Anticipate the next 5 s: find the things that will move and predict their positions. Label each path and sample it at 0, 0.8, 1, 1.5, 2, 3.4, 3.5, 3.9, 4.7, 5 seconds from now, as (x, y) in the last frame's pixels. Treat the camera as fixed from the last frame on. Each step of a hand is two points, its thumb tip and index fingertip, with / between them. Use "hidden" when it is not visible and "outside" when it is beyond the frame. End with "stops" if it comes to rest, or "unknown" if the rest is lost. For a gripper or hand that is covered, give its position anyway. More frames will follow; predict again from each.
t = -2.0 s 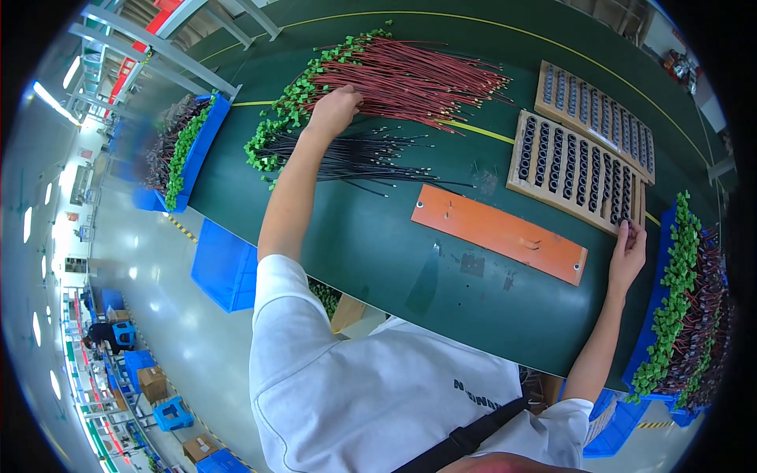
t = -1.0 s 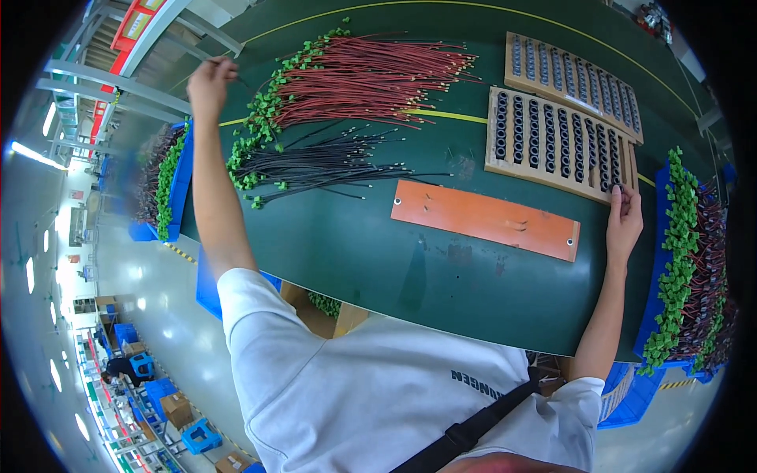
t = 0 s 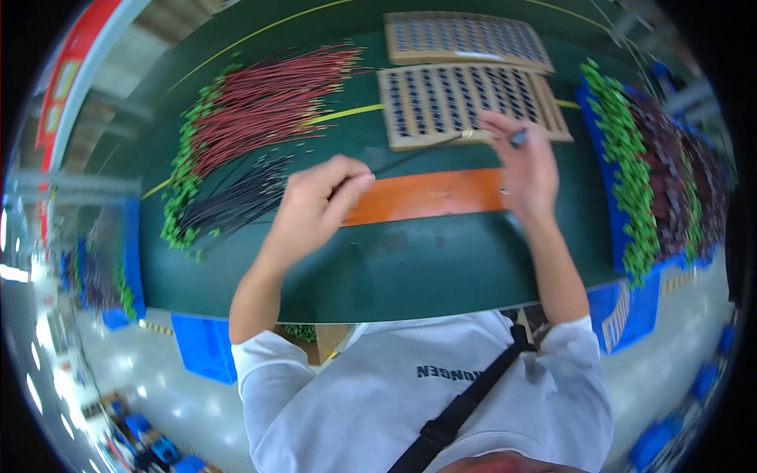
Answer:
red and black wire pair with green connectors: (373, 174) (410, 208) (411, 212) (404, 195) (407, 188) (432, 201) (421, 200) (425, 185) (434, 193) (433, 193)
black cylindrical ferrite core: (518, 137) (506, 155) (495, 158) (493, 150) (489, 150) (417, 209) (409, 205) (414, 186) (408, 193) (411, 192)
left hand: (359, 178)/(358, 176) (430, 208)/(432, 205) (433, 212)/(434, 209) (417, 195)/(420, 191) (413, 191)/(416, 185) (392, 219)/(395, 216) (382, 229)/(385, 214) (330, 214)/(337, 191) (338, 201)/(340, 189) (340, 202)/(342, 191)
right hand: (536, 129)/(511, 123) (523, 147)/(497, 144) (515, 148)/(490, 148) (510, 145)/(491, 137) (500, 152)/(496, 138) (437, 188)/(416, 191) (421, 193)/(401, 199) (428, 175)/(403, 176) (422, 184)/(399, 184) (424, 184)/(401, 184)

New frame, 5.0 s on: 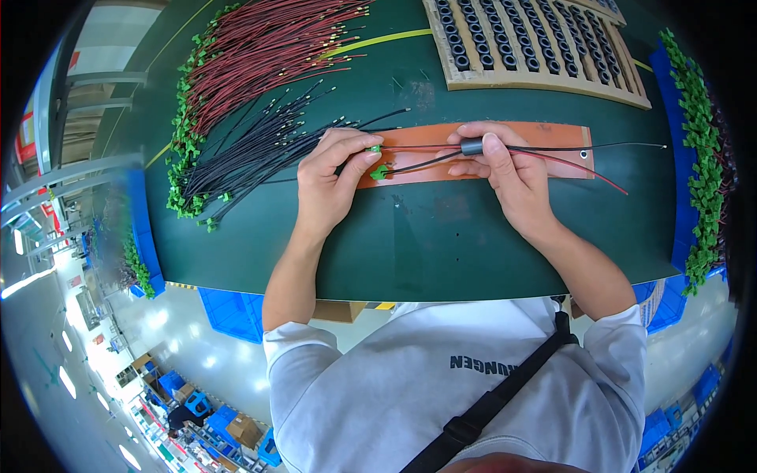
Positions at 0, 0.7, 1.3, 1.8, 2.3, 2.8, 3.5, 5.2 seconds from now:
red and black wire pair with green connectors: (499, 148) (498, 148) (500, 149) (494, 149) (495, 151) (475, 134) (483, 132) (430, 137)
black cylindrical ferrite core: (472, 145) (472, 146) (468, 148) (467, 148) (465, 153) (455, 159) (467, 140) (457, 151)
left hand: (374, 154)/(375, 140) (374, 153)/(375, 139) (364, 160)/(362, 143) (365, 178)/(370, 149) (376, 172)/(376, 158) (390, 170)/(384, 138) (399, 154)/(388, 140) (289, 126)/(310, 103)
right hand: (491, 136)/(458, 133) (490, 137)/(458, 133) (485, 139)/(455, 135) (486, 141)/(456, 136) (483, 145)/(459, 139) (455, 140)/(444, 146) (452, 144)/(448, 140) (449, 154)/(451, 143)

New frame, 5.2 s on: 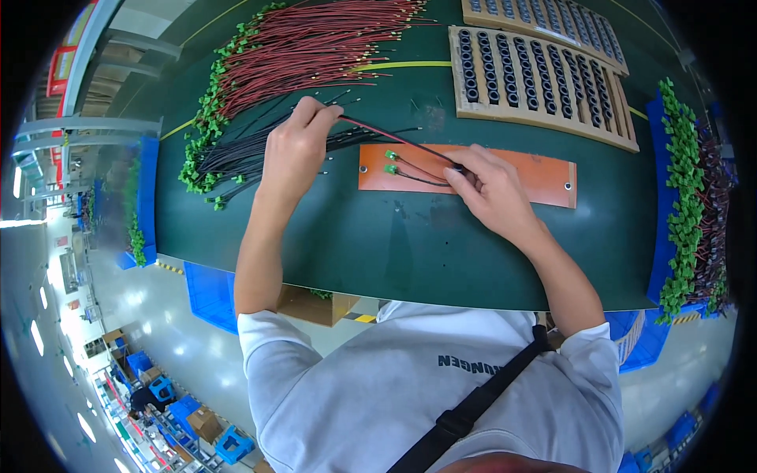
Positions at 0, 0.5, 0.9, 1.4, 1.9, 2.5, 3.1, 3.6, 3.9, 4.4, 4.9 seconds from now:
red and black wire pair with green connectors: (438, 155) (436, 129) (438, 130) (443, 143) (433, 148) (464, 176) (471, 173) stops
left hand: (318, 124)/(340, 108) (416, 182)/(406, 172) (417, 181)/(406, 176) (428, 205)/(423, 205) (444, 193)/(440, 189) (473, 176)/(485, 143) (495, 178)/(496, 179) (493, 178)/(494, 183) (493, 177)/(493, 185) (495, 179)/(495, 187) (478, 143)/(484, 143)
right hand: (451, 172)/(454, 163) (449, 156)/(451, 174) (448, 153)/(451, 171) (448, 154)/(452, 172) (442, 176)/(446, 159) (535, 163)/(521, 156) (535, 161)/(516, 159) (520, 168)/(505, 166) (516, 169)/(503, 168) (514, 170)/(504, 169) (530, 169)/(538, 179)

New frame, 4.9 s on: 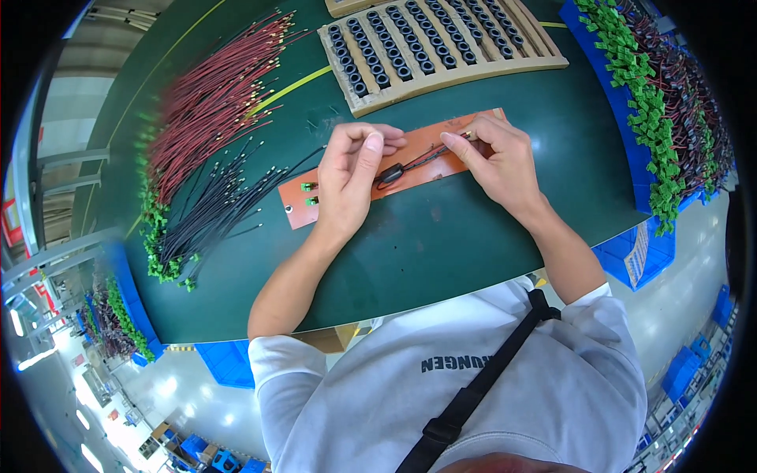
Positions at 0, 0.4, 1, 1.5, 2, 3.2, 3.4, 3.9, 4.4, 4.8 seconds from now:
red and black wire pair with green connectors: (390, 175) (391, 169) (390, 168) (407, 163) (437, 149) (472, 143) (474, 144) (443, 146) (409, 158) (404, 156)
black cylindrical ferrite core: (390, 174) (392, 168) (393, 166) (418, 160) hidden hidden hidden (428, 149) (408, 159) (404, 156)
left hand: (379, 139)/(388, 135) (395, 186)/(386, 174) (393, 174)/(383, 166) (418, 164)/(409, 134) (443, 143)/(443, 121) (477, 136)/(468, 153) (474, 145)/(461, 156) (437, 145)/(438, 132) (416, 173)/(418, 153) (409, 163)/(413, 156)
right hand: (448, 139)/(463, 143) (450, 137)/(463, 143) (442, 150)/(458, 154) (467, 142)/(484, 146) (482, 132)/(497, 141) (476, 125)/(490, 136) (478, 129)/(490, 138) (477, 120)/(494, 127) (482, 133)/(504, 129) (467, 100)/(468, 105)

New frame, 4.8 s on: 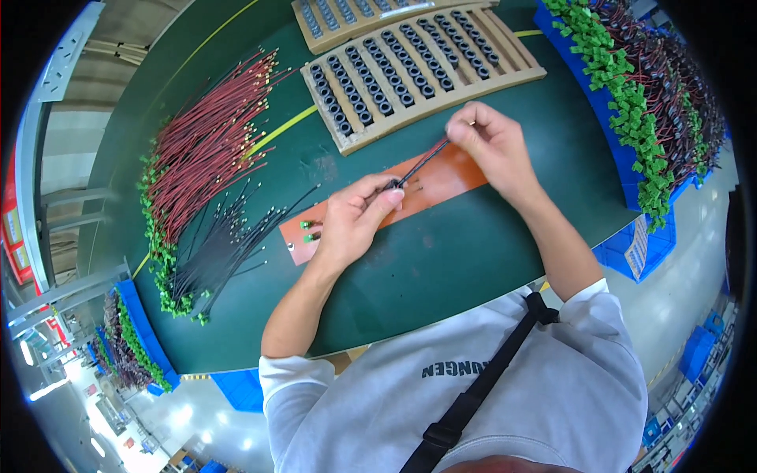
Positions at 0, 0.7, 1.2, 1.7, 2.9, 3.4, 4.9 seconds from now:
red and black wire pair with green connectors: (392, 188) (391, 194) (398, 194) (397, 189) (648, 129) (688, 145) hidden
black cylindrical ferrite core: (393, 187) (397, 191) (399, 191) (398, 188) (700, 121) (698, 130) hidden
left hand: (398, 195)/(401, 186) (408, 200)/(412, 185) (403, 201)/(409, 181) (402, 201)/(407, 187) (359, 315)/(374, 336) (406, 228)/(420, 224) (182, 223)/(182, 214)
right hand: (447, 128)/(450, 132) (441, 165)/(425, 189) (441, 125)/(421, 143) (449, 124)/(428, 140) unknown

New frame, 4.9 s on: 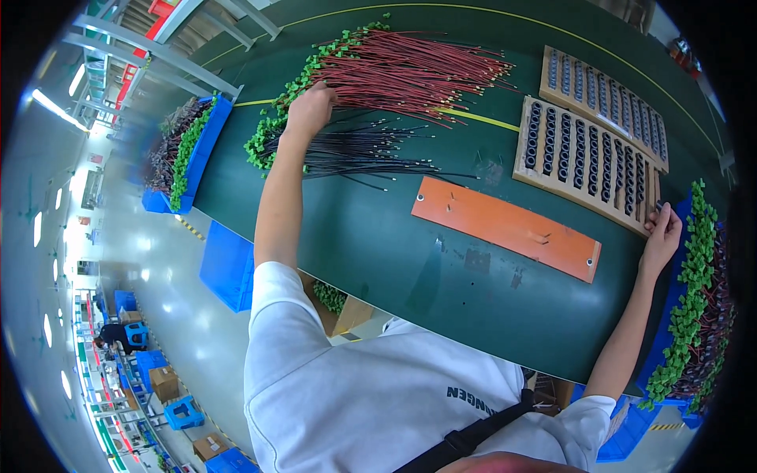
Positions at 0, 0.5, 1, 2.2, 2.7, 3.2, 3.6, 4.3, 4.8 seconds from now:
red and black wire pair with green connectors: hidden (318, 68) (266, 67) (509, 210) (510, 210) (531, 225) (517, 212) (535, 223) (538, 226)
black cylindrical ferrite core: (659, 207) (657, 205) (656, 201) (611, 217) (589, 223) (568, 233) (506, 211) stops
left hand: (329, 105)/(335, 99) (319, 73)/(326, 70) (274, 52)/(280, 43) (498, 215)/(509, 205) (501, 216)/(512, 207) (471, 227)/(478, 217) (421, 204)/(438, 178) (441, 195)/(445, 185) (443, 196)/(446, 188)
right hand: (666, 205)/(662, 205) (663, 204)/(659, 204) (662, 205)/(658, 204) (629, 220)/(612, 205) (599, 227)/(592, 212) (582, 236)/(562, 216) (525, 204)/(501, 199) (526, 213)/(507, 206) (517, 212)/(501, 207)

